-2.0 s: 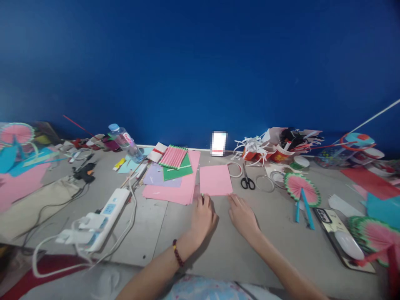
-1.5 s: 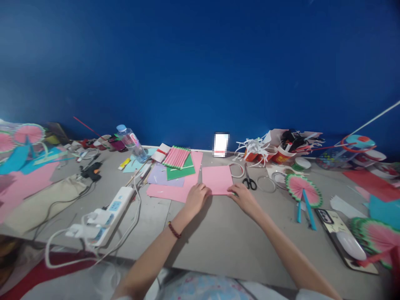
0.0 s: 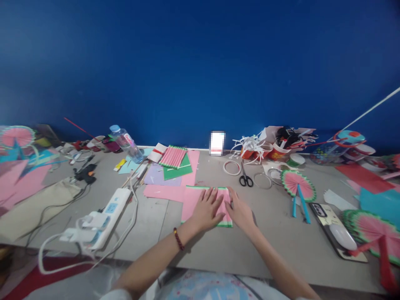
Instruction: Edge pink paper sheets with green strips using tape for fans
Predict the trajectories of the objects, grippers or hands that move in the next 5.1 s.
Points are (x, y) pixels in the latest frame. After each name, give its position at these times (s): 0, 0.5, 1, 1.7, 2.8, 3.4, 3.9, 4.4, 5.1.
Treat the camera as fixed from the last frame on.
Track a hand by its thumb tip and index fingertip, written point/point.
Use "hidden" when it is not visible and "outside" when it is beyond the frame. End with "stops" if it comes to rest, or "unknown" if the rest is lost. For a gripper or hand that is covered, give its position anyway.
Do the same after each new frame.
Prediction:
right hand: (227, 201)/(226, 188) (220, 213)/(218, 195) (227, 204)/(224, 192) (229, 203)/(228, 189) (227, 209)/(224, 194) (230, 209)/(227, 195) (235, 208)/(230, 197) (227, 232)/(225, 212) (237, 194)/(228, 187)

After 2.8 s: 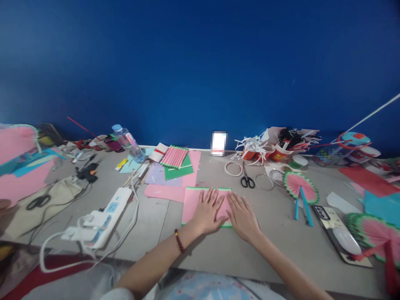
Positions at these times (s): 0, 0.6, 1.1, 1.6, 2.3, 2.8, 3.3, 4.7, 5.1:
pink paper sheet with green edge strips: (208, 207) (208, 207) (210, 208) (209, 208) (210, 206) (213, 206) (223, 217) (213, 217) (219, 219)
left hand: (227, 220)/(225, 196) (226, 218)/(222, 194) (226, 217)/(222, 194) (226, 215)/(223, 195) (225, 220)/(226, 198) (236, 246)/(236, 205) (215, 186)/(214, 190) (203, 186)/(205, 185) (208, 189)/(206, 186)
right hand: (229, 210)/(226, 195) (232, 210)/(229, 196) (237, 209)/(232, 198) (228, 233)/(227, 213) (239, 195)/(229, 188) (241, 193)/(234, 192) (250, 189)/(244, 187) (231, 192)/(226, 191) (231, 191)/(228, 186)

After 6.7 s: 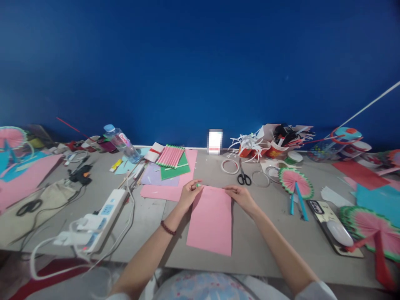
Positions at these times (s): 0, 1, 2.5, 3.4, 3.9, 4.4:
pink paper sheet with green edge strips: (211, 219) (214, 216) (221, 215) stops
right hand: (225, 191)/(222, 190) (227, 189)/(224, 186) (229, 187)/(228, 183) stops

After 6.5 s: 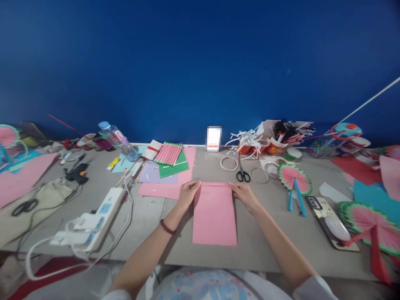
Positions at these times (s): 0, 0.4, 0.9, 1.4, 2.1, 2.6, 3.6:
pink paper sheet with green edge strips: (214, 213) (215, 212) (216, 213) (217, 211) (217, 211) (220, 220) (215, 205)
left hand: (201, 184)/(202, 187) (201, 183)/(202, 186) (201, 183)/(202, 188) (200, 182)/(201, 188) (200, 182)/(202, 184) (201, 186)/(203, 191) (217, 175)/(216, 179)

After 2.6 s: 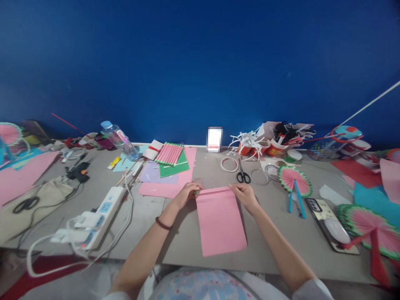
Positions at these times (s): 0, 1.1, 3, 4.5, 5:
pink paper sheet with green edge strips: (220, 220) (215, 206) (216, 203) stops
left hand: (201, 187)/(203, 192) (218, 175)/(216, 179) (217, 176)/(211, 181) stops
right hand: (230, 185)/(236, 196) (220, 174)/(219, 177) (220, 170)/(222, 178) (219, 173)/(220, 178) (218, 174)/(220, 177)

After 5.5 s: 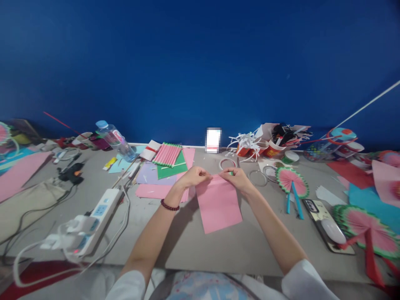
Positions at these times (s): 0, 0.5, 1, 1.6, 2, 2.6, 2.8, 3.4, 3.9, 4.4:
pink paper sheet with green edge strips: (218, 203) (218, 203) (219, 207) (217, 203) (220, 200) (216, 200) (216, 194) (215, 184) (220, 176) (218, 177)
left hand: (215, 178)/(211, 182) (214, 178)/(212, 182) (215, 183)/(216, 186) (218, 177)/(215, 184) (215, 176)/(211, 182) (219, 178)/(220, 182) (220, 177)/(221, 179) (219, 175)/(221, 177) (221, 172)/(220, 173) (220, 171)/(217, 176)

